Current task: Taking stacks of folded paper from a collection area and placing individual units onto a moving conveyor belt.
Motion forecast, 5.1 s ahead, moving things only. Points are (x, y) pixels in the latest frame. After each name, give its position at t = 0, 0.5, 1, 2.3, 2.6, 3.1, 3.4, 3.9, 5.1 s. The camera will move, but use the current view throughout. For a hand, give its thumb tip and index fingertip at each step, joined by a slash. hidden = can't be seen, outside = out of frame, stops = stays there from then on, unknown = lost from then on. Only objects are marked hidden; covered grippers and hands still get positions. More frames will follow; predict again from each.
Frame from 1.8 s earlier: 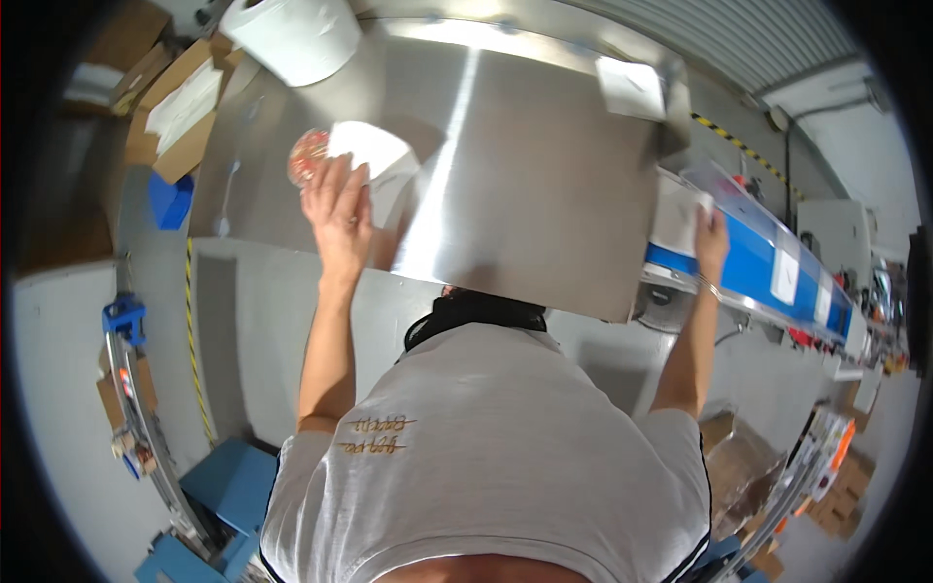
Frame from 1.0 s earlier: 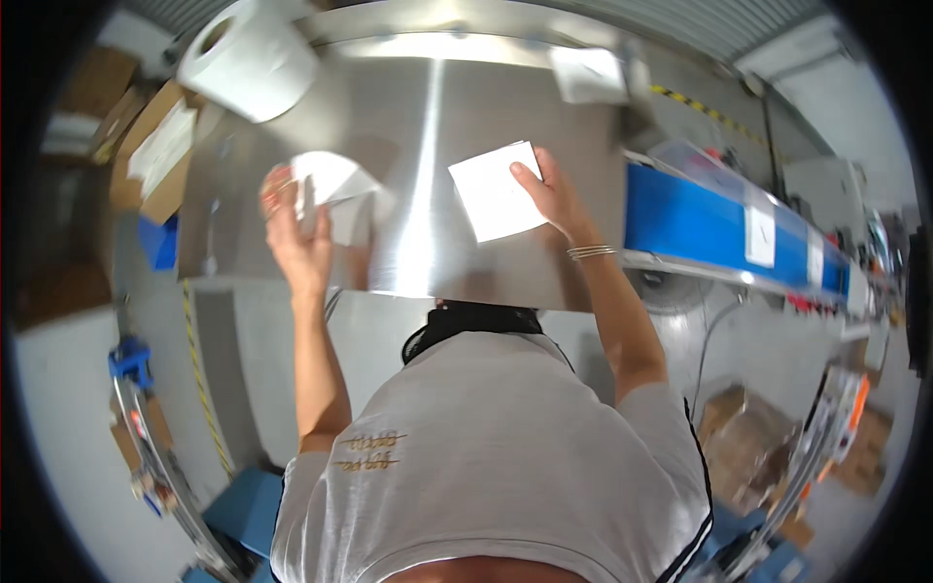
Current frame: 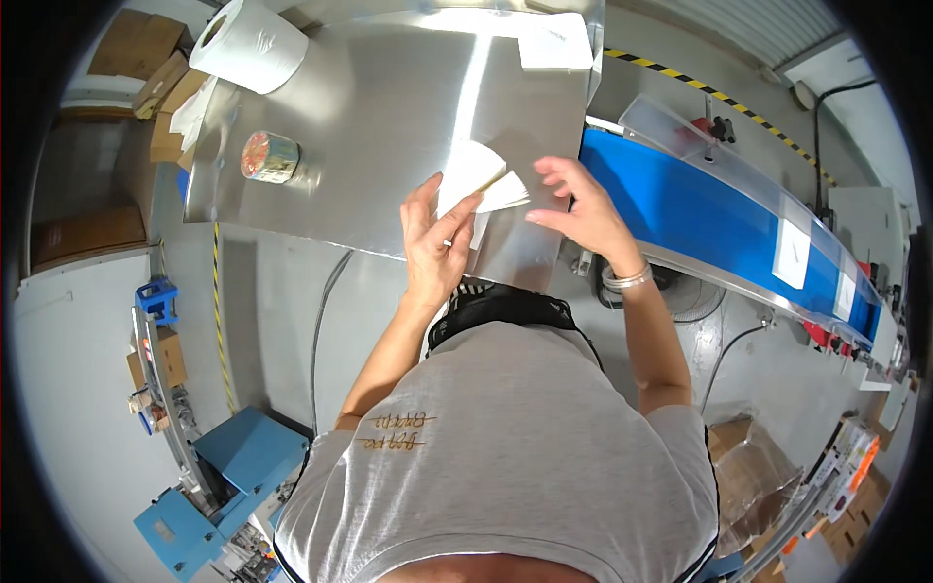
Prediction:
folded white paper bundle: (503, 194) (670, 203) (791, 255) hidden hidden hidden hidden hidden hidden
folded white paper bundle: hidden hidden hidden (477, 195) (499, 192) (727, 223) (774, 251) (774, 251) hidden
folded white paper bundle: (466, 175) (466, 182) (472, 179) (469, 165) (448, 160) (438, 149) (457, 183) (478, 250) (827, 313)
left hand: (465, 219)/(474, 196) (446, 205)/(446, 173) (451, 213)/(466, 190) (458, 218)/(467, 190) (448, 213)/(454, 185) (455, 195)/(450, 170) (461, 236)/(462, 215) (449, 260)/(452, 233) (546, 254)/(556, 248)
right hand: (531, 217)/(538, 167) (696, 205)/(692, 201) (589, 203)/(598, 156) (505, 203)/(498, 182) (541, 197)/(543, 176) (733, 204)/(757, 200) (537, 240)/(536, 172) (511, 270)/(501, 223) (638, 338)/(659, 341)

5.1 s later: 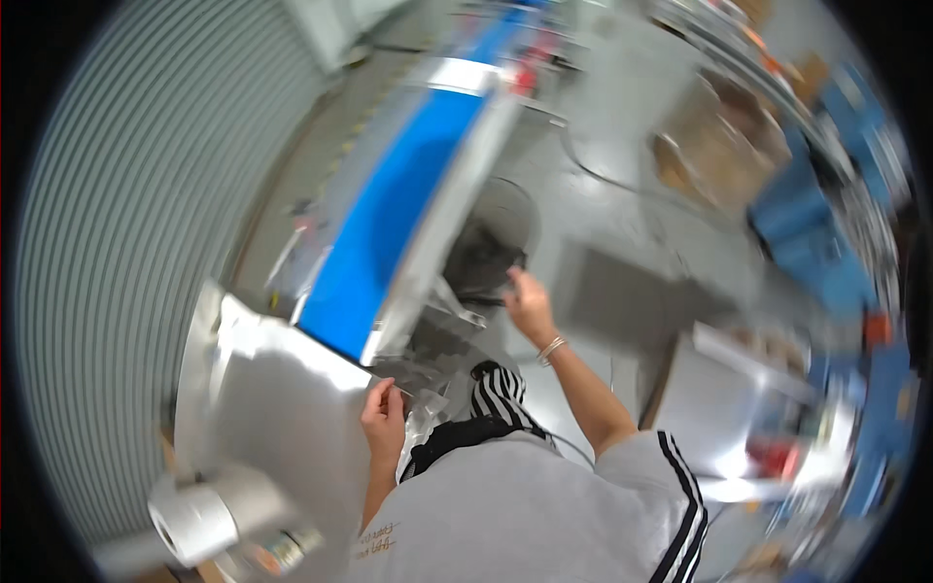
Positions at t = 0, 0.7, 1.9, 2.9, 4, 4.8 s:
long row of folded white paper: hidden (820, 485) (832, 457) (835, 459) (838, 458) (824, 447)
left hand: (392, 394)/(390, 383) (635, 492)/(645, 482) (765, 460)/(779, 424) (774, 455)/(782, 422) (774, 455)/(783, 425) (794, 440)/(779, 415)
right hand: (501, 297)/(505, 274) (609, 511)/(612, 505) (778, 464)/(786, 455) (820, 456)/(830, 449) (819, 456)/(830, 449) (830, 440)/(823, 442)

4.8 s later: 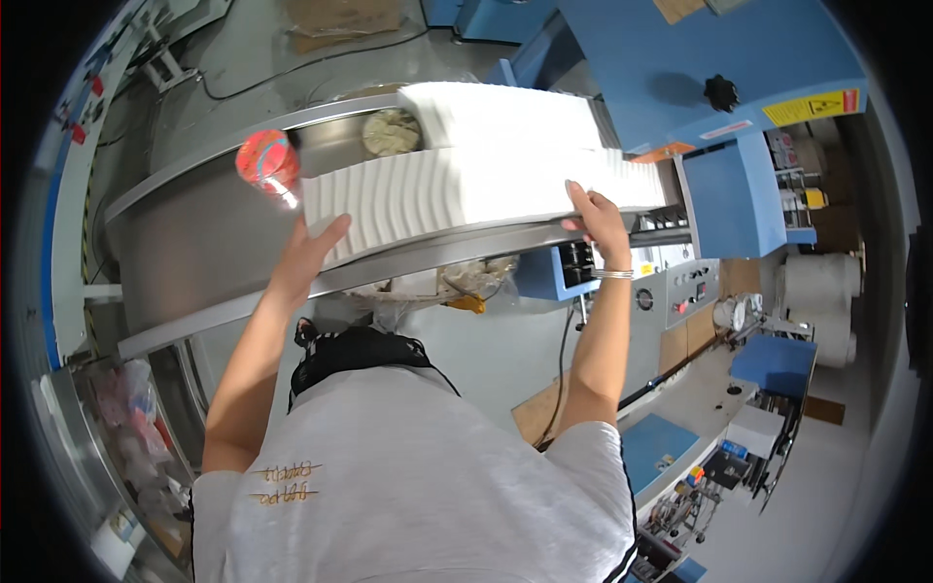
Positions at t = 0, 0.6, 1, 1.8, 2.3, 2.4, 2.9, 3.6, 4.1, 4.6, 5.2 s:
long row of folded white paper: (445, 194) (328, 219) (243, 240) (273, 222) (275, 212) (274, 214) (279, 216) (262, 227) (248, 234) (233, 214) (75, 413)
clear jar with red lid: (270, 163) (270, 163) (270, 163) (422, 132) (496, 182) (510, 184) (525, 201) (465, 229) (465, 229) (465, 229) hidden
left hand: (344, 220)/(325, 199) (229, 262)/(228, 242) (155, 286)/(154, 269) (167, 278)/(158, 252) (162, 274)/(159, 256) (160, 275)/(156, 256) (164, 270)/(161, 253) (164, 270)/(174, 255) (181, 272)/(189, 246) (170, 284)/(163, 257) (94, 462)/(97, 457)
right hand: (571, 186)/(586, 200) (432, 228)/(465, 195) (337, 232)/(360, 189) (399, 152)/(483, 110) (477, 181)/(520, 159) (491, 180)/(535, 162) (532, 177)/(559, 171) (400, 153)/(411, 168) (326, 212)/(354, 189) (330, 193)/(357, 154) (60, 356)/(55, 344)

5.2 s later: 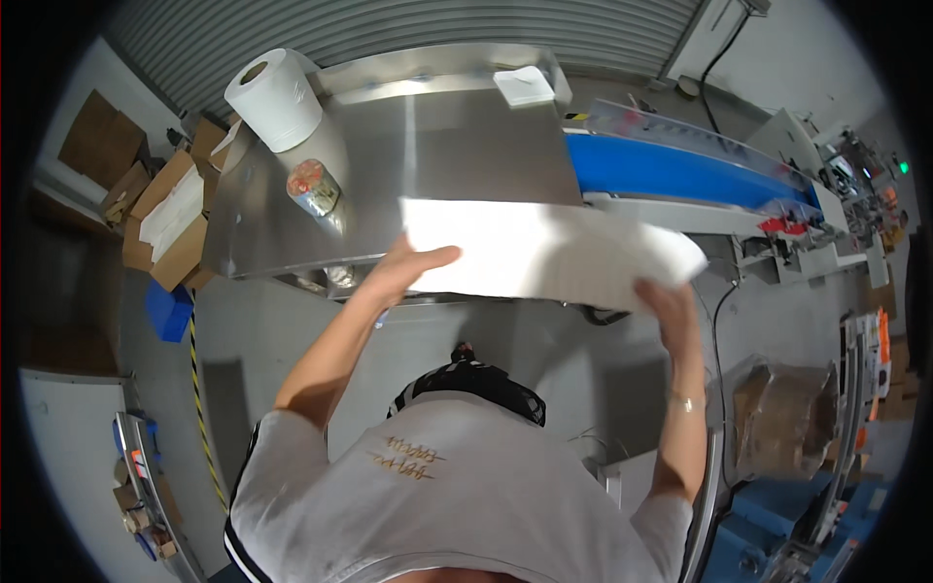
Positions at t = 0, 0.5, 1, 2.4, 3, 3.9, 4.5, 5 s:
long row of folded white paper: (547, 251) (396, 179) (449, 186) (458, 183) (467, 168) (468, 168) (458, 165) (448, 159)
folded white paper bundle: hidden hidden hidden hidden hidden (668, 147) (751, 110) (751, 110)
folded white paper bundle: hidden hidden hidden hidden hidden hidden (640, 145) (750, 102)
left hand: (462, 252)/(453, 227) (359, 217)/(355, 235) (518, 228)/(524, 229) (607, 211)/(589, 187) (558, 193)/(556, 167) (541, 192)/(543, 172) (529, 190)/(531, 169) (531, 192)/(527, 169)
right hand: (642, 291)/(649, 261) (435, 106)/(453, 95) (359, 165)/(341, 141) (567, 181)/(553, 158) (568, 181)/(553, 151) (652, 153)/(675, 140) (644, 156)/(650, 159) (562, 181)/(551, 166)

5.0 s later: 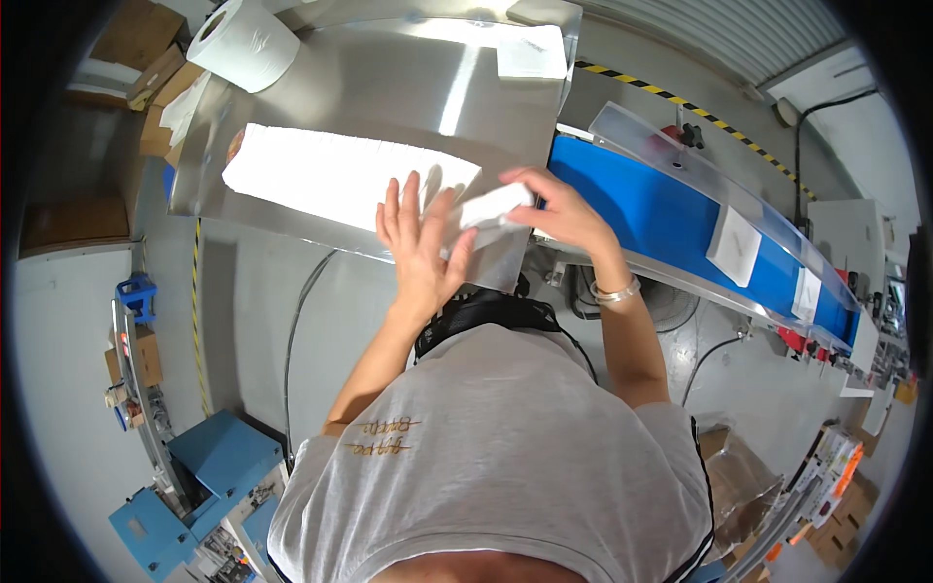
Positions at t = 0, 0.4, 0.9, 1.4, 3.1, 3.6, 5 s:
long row of folded white paper: (350, 175) (352, 180) (346, 181) (331, 172) (314, 172) (315, 173) (304, 168)
folded white paper bundle: (493, 207) (664, 211) (745, 252) (745, 252) hidden hidden hidden
folded white paper bundle: hidden hidden (612, 190) (713, 235) (713, 235) hidden hidden
folded white paper bundle: hidden hidden hidden (443, 211) (761, 283) (761, 283) hidden
folded white paper bundle: hidden hidden hidden hidden (356, 195) (726, 244) (726, 244)
left hand: (453, 225)/(453, 197) (443, 220)/(451, 203) (424, 216)/(428, 192) (422, 216)/(417, 187) (398, 205)/(401, 181) (392, 209)/(398, 190) (368, 197)/(372, 179)
right hand: (517, 208)/(516, 180) (626, 194)/(652, 169) (631, 180)/(647, 190) (503, 192)/(505, 171) (484, 189)/(487, 165) (498, 195)/(500, 156) (468, 209)/(467, 186)

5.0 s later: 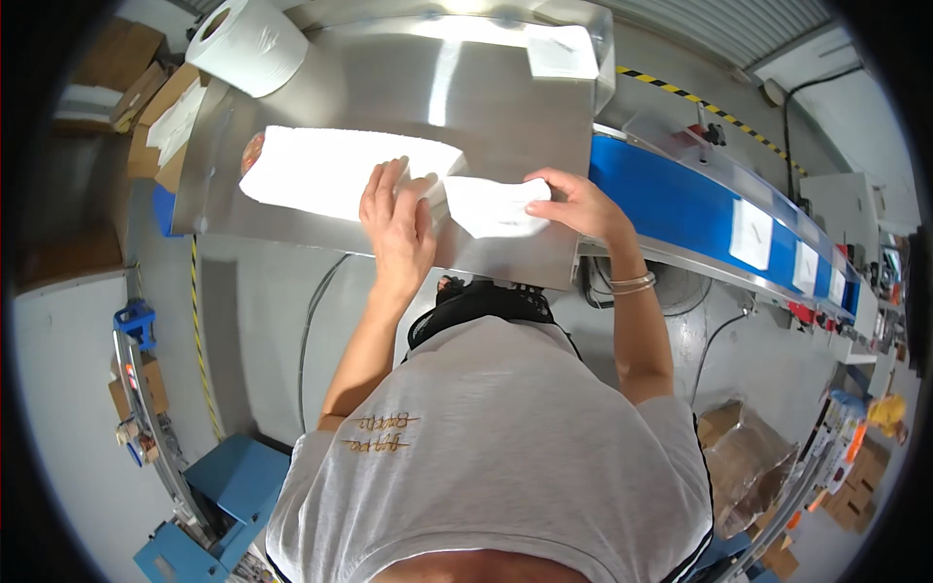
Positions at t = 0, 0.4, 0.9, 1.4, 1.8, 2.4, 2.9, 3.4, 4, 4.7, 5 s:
folded white paper bundle: (496, 206) (470, 219) (455, 174) (465, 174) (468, 181) (625, 182) (721, 219) (721, 219) (721, 219) hidden hidden
folded white paper bundle: hidden hidden hidden hidden hidden hidden hidden hidden (467, 202) (668, 191) (724, 216)
left hand: (424, 203)/(429, 184) (450, 216)/(437, 193) (446, 215)/(449, 186) (444, 220)/(457, 195) (459, 221)/(454, 196) (432, 201)/(426, 169) (436, 203)/(436, 176) (445, 205)/(438, 176) (444, 215)/(454, 199) (421, 199)/(425, 172) (422, 209)/(431, 187)
right hand: (530, 213)/(522, 189) (491, 203)/(475, 189) (481, 187)/(481, 146) (489, 191)/(487, 155) (492, 194)/(481, 164) (649, 174)/(658, 174) (479, 167)/(479, 152) (484, 190)/(483, 158) (486, 208)/(484, 178) (679, 176)/(700, 174) (506, 184)/(511, 145)

